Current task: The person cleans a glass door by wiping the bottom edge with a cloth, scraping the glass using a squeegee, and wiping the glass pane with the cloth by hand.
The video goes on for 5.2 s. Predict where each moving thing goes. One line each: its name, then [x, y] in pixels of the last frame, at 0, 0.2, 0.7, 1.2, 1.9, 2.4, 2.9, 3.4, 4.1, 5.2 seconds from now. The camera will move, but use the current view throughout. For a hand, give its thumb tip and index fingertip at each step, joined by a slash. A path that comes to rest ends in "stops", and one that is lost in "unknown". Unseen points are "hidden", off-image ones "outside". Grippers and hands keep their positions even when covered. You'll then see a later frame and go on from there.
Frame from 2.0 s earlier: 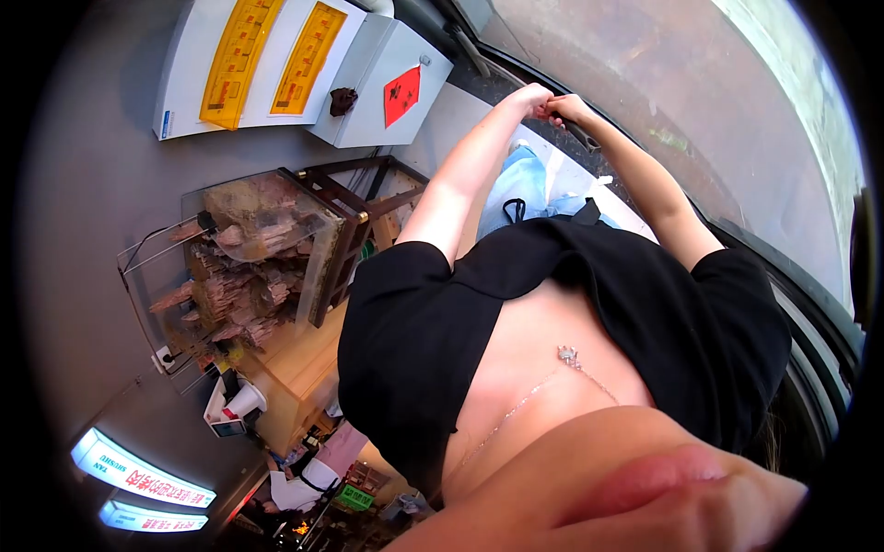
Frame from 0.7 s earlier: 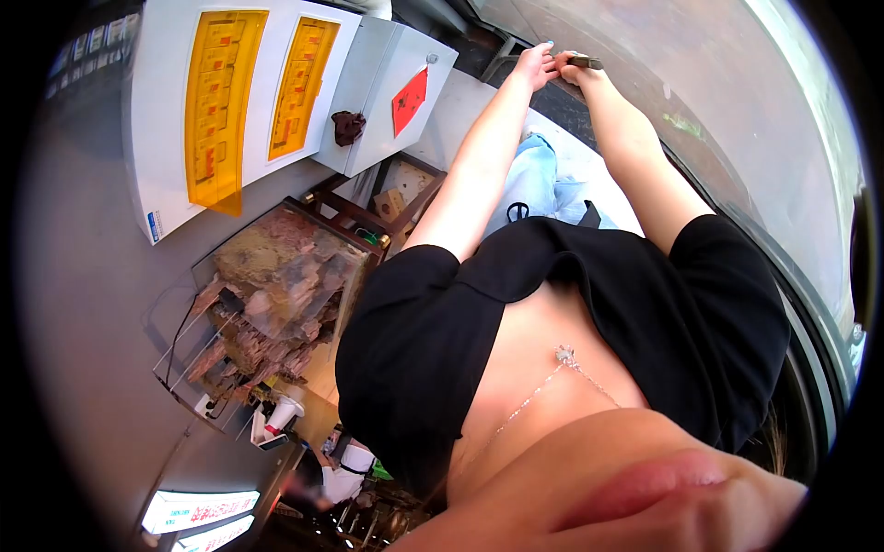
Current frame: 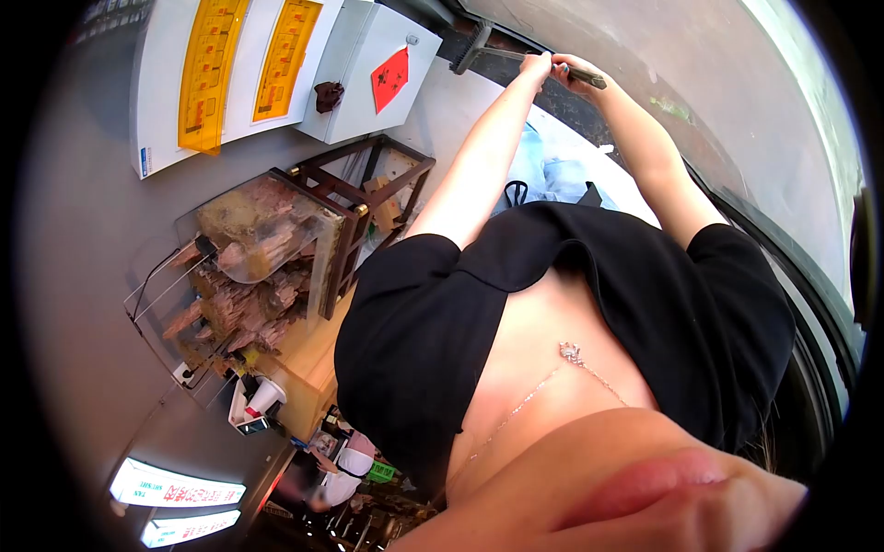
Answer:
long-handled window squeegee: [514, 55] [481, 37] [519, 50] [577, 83] [643, 156] [626, 140] [692, 197] [698, 220] [695, 185] [728, 232]
left hand: [547, 53]/[546, 66] [512, 35]/[516, 48] [510, 35]/[506, 39] [623, 110]/[604, 90] [675, 177]/[661, 179] [659, 161]/[653, 167] [708, 221]/[705, 223] [705, 233]/[699, 238] [706, 199]/[705, 200] [733, 235]/[733, 236]
right hand: [549, 57]/[553, 63] [510, 36]/[514, 42] [501, 37]/[504, 41] [612, 95]/[613, 101] [668, 186]/[669, 191] [652, 155]/[651, 160] [705, 217]/[705, 220] [712, 249]/[711, 253] [719, 212]/[721, 217] [745, 257]/[747, 261]

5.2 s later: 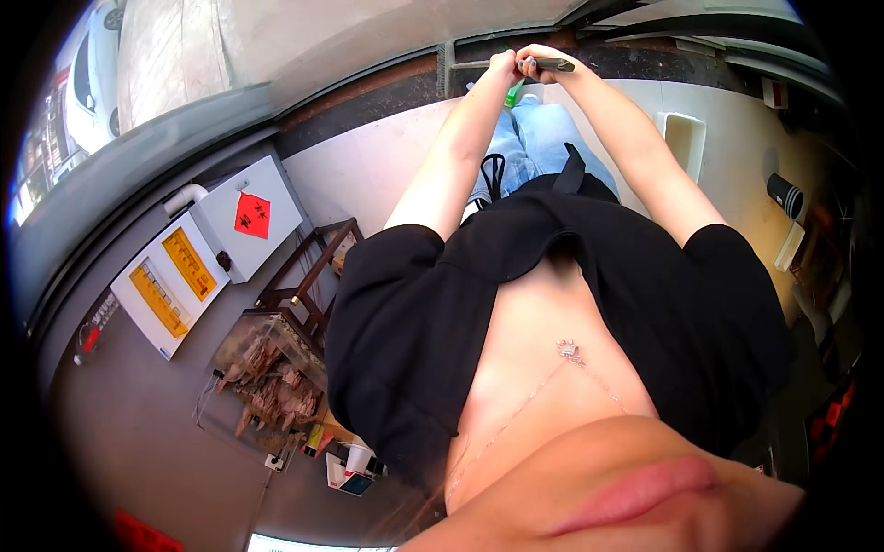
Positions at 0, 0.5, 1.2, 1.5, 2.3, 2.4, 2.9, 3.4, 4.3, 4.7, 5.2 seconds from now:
long-handled window squeegee: [479, 63] [464, 65] [580, 55] [565, 60] [618, 68] [618, 70] [611, 77] [630, 141] [652, 258] [658, 313] [648, 252]
left hand: [515, 51]/[518, 51] [502, 54]/[503, 54] [602, 60]/[603, 63] [591, 58]/[592, 60] [632, 83]/[631, 85] [631, 85]/[631, 89] [626, 93]/[625, 96] [626, 115]/[629, 123] [657, 249]/[653, 255] [648, 307]/[648, 302] [645, 254]/[644, 258]
right hand: [516, 59]/[522, 59] [501, 57]/[506, 57] [611, 66]/[619, 69] [606, 64]/[614, 67] [649, 93]/[655, 97] [647, 95]/[654, 99] [633, 100]/[640, 102] [628, 139]/[634, 143] [647, 286]/[648, 287] [635, 347]/[648, 329] [634, 280]/[633, 269]

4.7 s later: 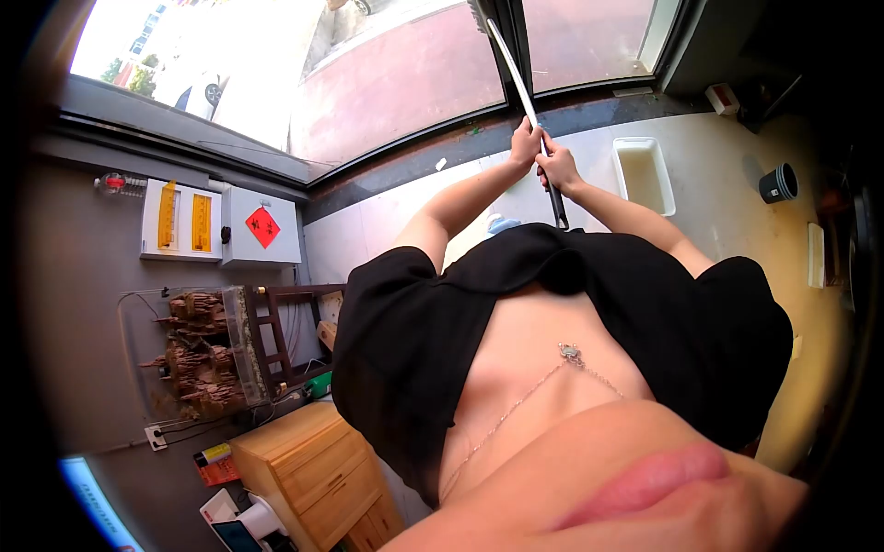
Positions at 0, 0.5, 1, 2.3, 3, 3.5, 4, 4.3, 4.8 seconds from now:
long-handled window squeegee: [522, 94] [509, 88] [485, 75] [532, 65] [547, 69] [569, 61] [602, 51] [590, 36] [578, 30]
left hand: [538, 128]/[539, 128] [521, 107]/[524, 112] [498, 82]/[499, 84] [528, 69]/[529, 70] [543, 71]/[536, 72] [566, 54]/[564, 56] [589, 49]/[587, 47] [580, 37]/[577, 36] [568, 31]/[567, 29]
right hand: [539, 158]/[541, 133] [515, 120]/[512, 115] [486, 87]/[487, 86] [517, 53]/[520, 51] [532, 60]/[535, 60] [558, 52]/[560, 51] [589, 42]/[590, 43] [578, 31]/[578, 31] [566, 28]/[567, 27]

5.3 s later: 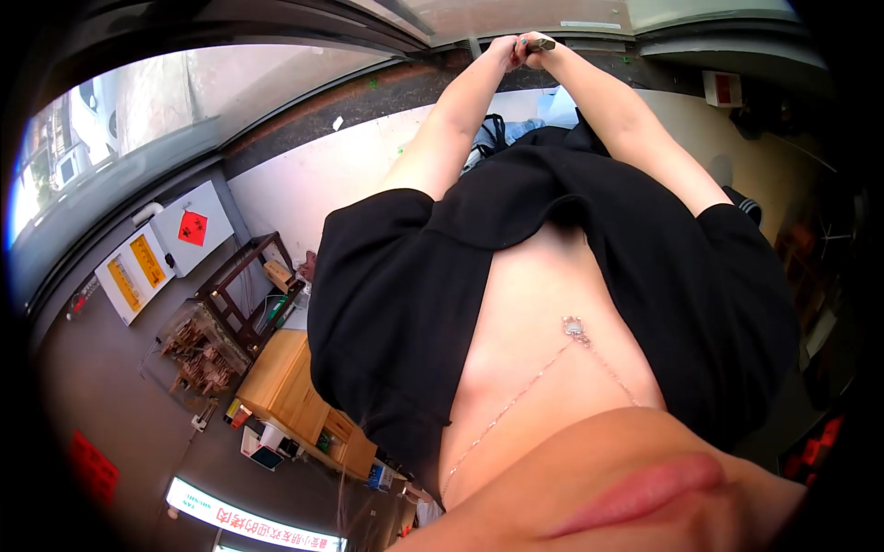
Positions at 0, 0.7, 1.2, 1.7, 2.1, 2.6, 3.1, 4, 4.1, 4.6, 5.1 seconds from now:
long-handled window squeegee: [539, 46] [598, 33] [575, 44] [670, 68] [680, 74] [687, 73] [742, 109] [751, 109] [755, 119] [767, 138] [767, 181]
left hand: [520, 39]/[521, 40] [584, 26]/[588, 28] [549, 36]/[548, 38] [656, 52]/[661, 55] [666, 58]/[672, 61] [668, 56]/[675, 61] [732, 90]/[736, 96] [743, 97]/[748, 102] [744, 103]/[749, 108] [750, 115]/[757, 121] [770, 174]/[771, 179]
right hand: [514, 40]/[514, 41] [577, 30]/[581, 31] [550, 34]/[555, 36] [661, 55]/[663, 54] [672, 61]/[676, 64] [681, 65]/[682, 67] [743, 99]/[745, 101] [751, 100]/[753, 101] [757, 111]/[759, 113] [774, 141]/[778, 146] [779, 196]/[782, 203]

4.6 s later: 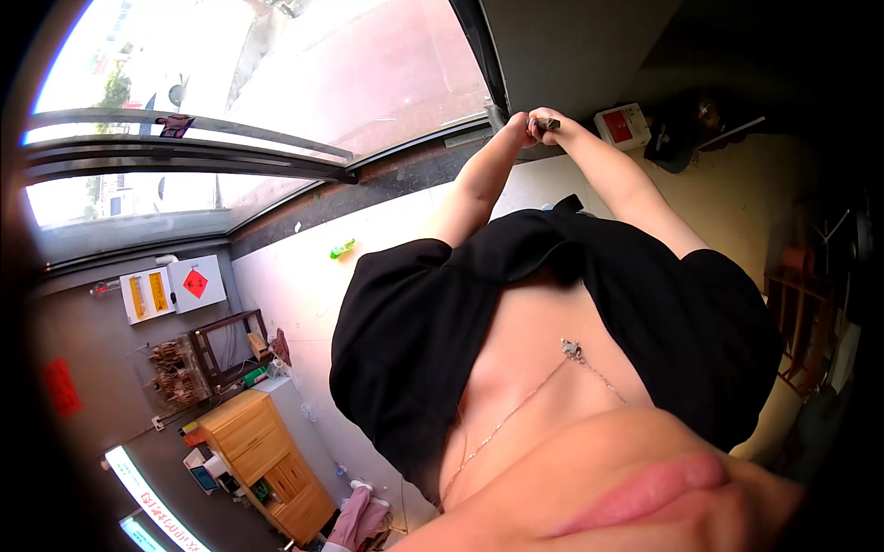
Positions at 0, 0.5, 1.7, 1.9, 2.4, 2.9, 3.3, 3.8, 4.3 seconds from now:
long-handled window squeegee: [544, 124] [510, 164] [610, 273] [603, 267] [580, 250] [574, 246] [543, 189] [514, 151] [536, 123]
left hand: [531, 116]/[538, 116] [538, 156]/[540, 161] [623, 286]/[616, 281] [614, 275]/[608, 271] [591, 255]/[591, 259] [584, 247]/[586, 253] [555, 195]/[556, 203] [525, 156]/[525, 160] [526, 114]/[526, 115]
right hand: [528, 117]/[531, 119] [535, 168]/[540, 173] [627, 316]/[619, 298] [619, 312]/[612, 297] [591, 284]/[584, 279] [583, 268]/[579, 270] [550, 208]/[553, 215] [517, 161]/[520, 164] [522, 112]/[523, 112]

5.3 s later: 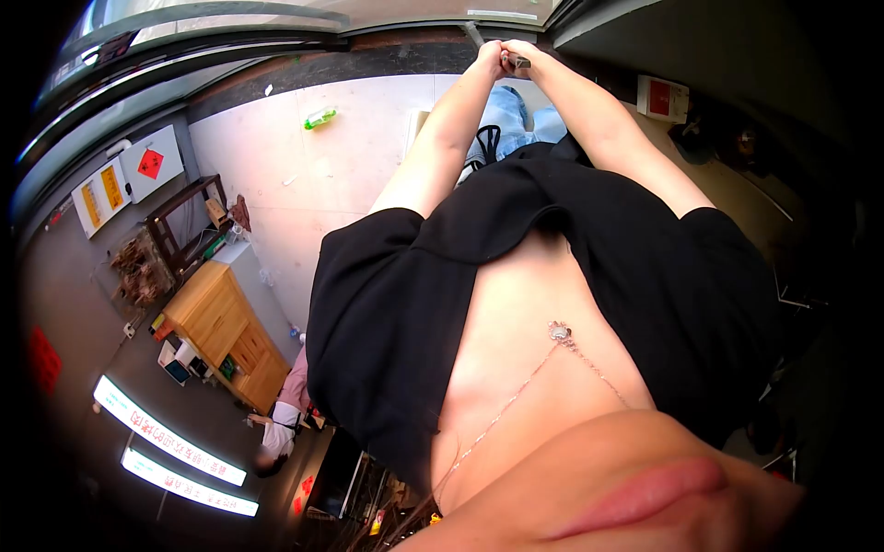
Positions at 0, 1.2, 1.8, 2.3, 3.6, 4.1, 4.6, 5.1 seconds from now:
long-handled window squeegee: [515, 61] [537, 49] [460, 19] [498, 21] [297, 58] [294, 56] [257, 82] [227, 110]
left hand: [504, 43]/[505, 46] [529, 38]/[539, 38] [442, 12]/[454, 13] [492, 7]/[501, 8] [293, 53]/[295, 52] [299, 48]/[302, 46] [256, 83]/[254, 86] [224, 102]/[222, 104]
right hand: [496, 45]/[501, 49] [523, 39]/[524, 41] [429, 15]/[429, 17] [477, 11]/[477, 15] [277, 57]/[276, 61] [281, 55]/[277, 59] [248, 90]/[245, 91] [221, 105]/[217, 109]

